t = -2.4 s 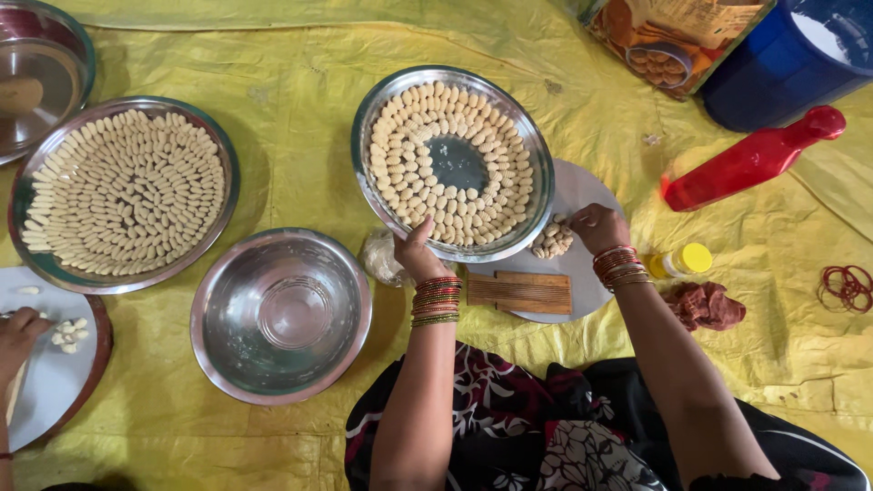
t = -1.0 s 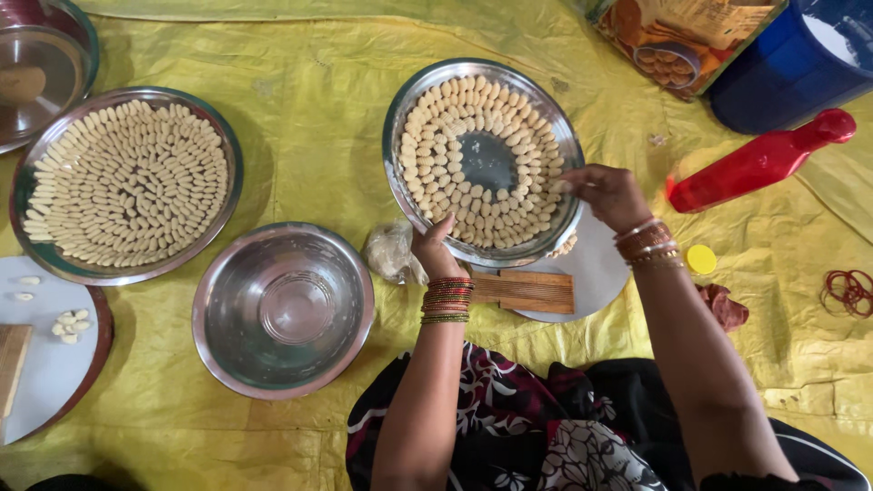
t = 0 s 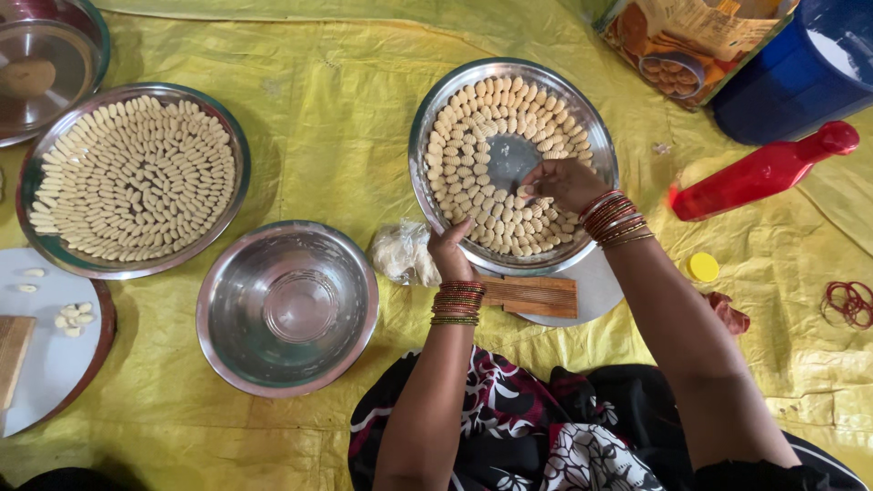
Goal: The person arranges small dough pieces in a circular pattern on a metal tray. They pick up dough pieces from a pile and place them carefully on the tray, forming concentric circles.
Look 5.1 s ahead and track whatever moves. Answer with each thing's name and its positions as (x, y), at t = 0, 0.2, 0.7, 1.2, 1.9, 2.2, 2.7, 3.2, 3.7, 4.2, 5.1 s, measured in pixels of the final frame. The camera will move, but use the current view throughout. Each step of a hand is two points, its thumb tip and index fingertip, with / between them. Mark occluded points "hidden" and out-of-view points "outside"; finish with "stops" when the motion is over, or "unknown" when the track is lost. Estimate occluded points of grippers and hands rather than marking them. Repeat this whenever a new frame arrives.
steel tray with concentric rings of dough pieces: (514, 165) (511, 167) (511, 168) (509, 171) (511, 170) (500, 168) (446, 178) (402, 197) (407, 201) (427, 217) (399, 254)
small dough piece: (522, 191) (525, 191) (529, 198) (529, 198) (536, 201) hidden hidden hidden hidden hidden hidden
left hand: (468, 221)/(451, 201) (467, 220)/(450, 202) (468, 221)/(452, 200) (468, 221)/(451, 200) (469, 220)/(451, 202) (463, 221)/(445, 203) (418, 226)/(405, 217) (377, 239)/(370, 235) (384, 237)/(372, 233) (402, 249)/(385, 238) (396, 315)/(384, 308)
right hand: (529, 191)/(526, 187) (530, 188)/(528, 183) (535, 196)/(528, 195) (535, 190)/(532, 191) (548, 185)/(550, 181) (608, 249)/(611, 249) (579, 296)/(575, 285) (545, 257)/(533, 254) (523, 249)/(518, 241) (531, 241)/(535, 244) (516, 233)/(515, 222)

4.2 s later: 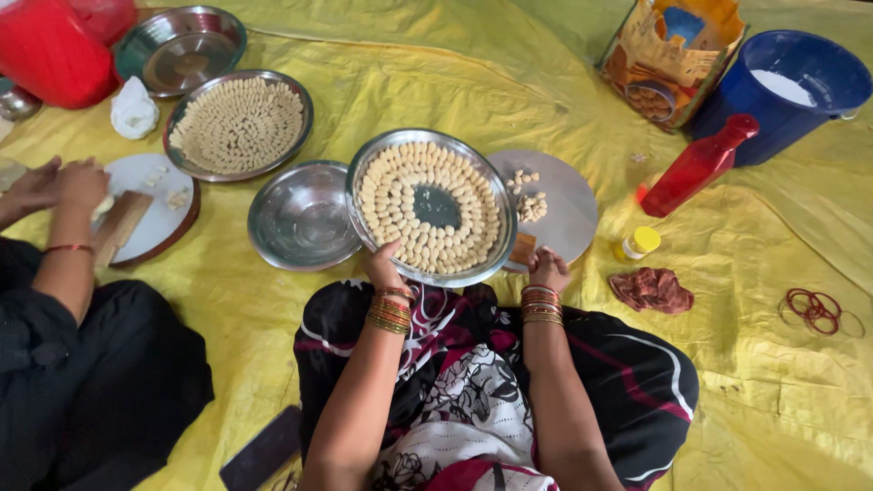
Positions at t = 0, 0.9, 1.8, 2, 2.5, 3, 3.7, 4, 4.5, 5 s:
steel tray with concentric rings of dough pieces: (431, 207) (396, 245) (434, 251) stops
small dough piece: hidden (521, 236) (519, 225) (466, 263) (454, 277) (455, 278) (455, 274) (459, 273) hidden hidden
left hand: (400, 241)/(386, 226) (386, 309)/(376, 298) (410, 321)/(388, 293) (415, 325)/(391, 296) stops
right hand: (543, 242)/(548, 246) (527, 233)/(528, 221) (526, 226)/(522, 213) (479, 261)/(473, 251) (459, 280)/(456, 272) (458, 273)/(454, 269) (465, 266)/(454, 264) (477, 261)/(461, 253) (462, 275)/(459, 260) (463, 276)/(460, 262)

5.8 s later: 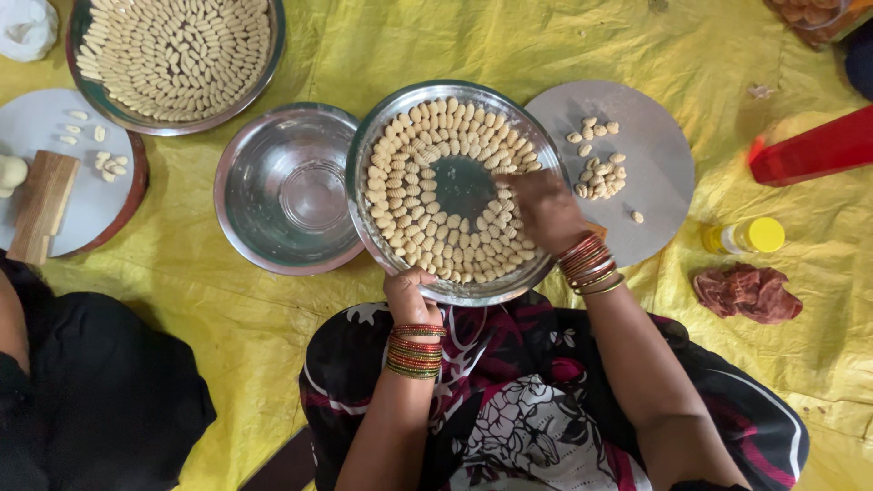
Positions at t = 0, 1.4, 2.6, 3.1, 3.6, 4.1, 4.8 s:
small dough piece: hidden hidden (607, 131) (633, 134) (502, 189) (494, 199) (502, 195)
right hand: (531, 197)/(503, 175) (488, 217)/(481, 207) (614, 142)/(608, 123) (629, 134)/(624, 133) (505, 186)/(500, 176) (497, 189)/(490, 191) (513, 181)/(500, 183)

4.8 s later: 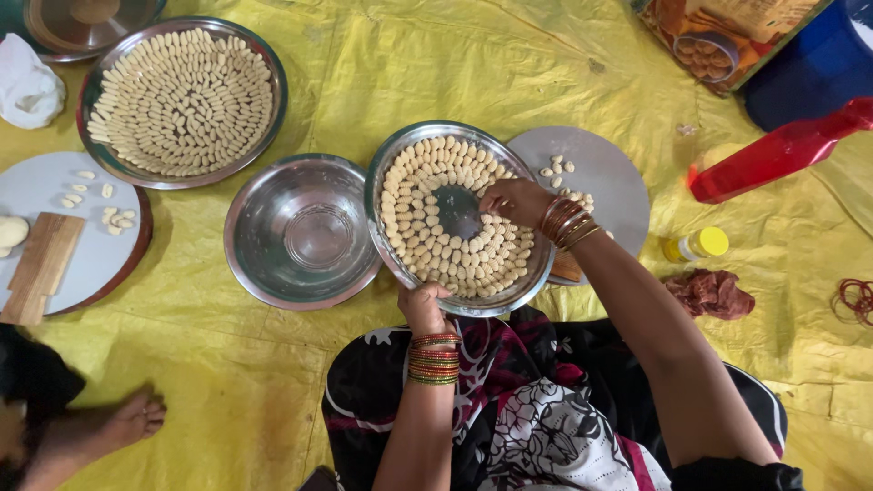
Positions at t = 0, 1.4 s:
right hand: (496, 205)/(484, 208) (565, 188)/(565, 180)

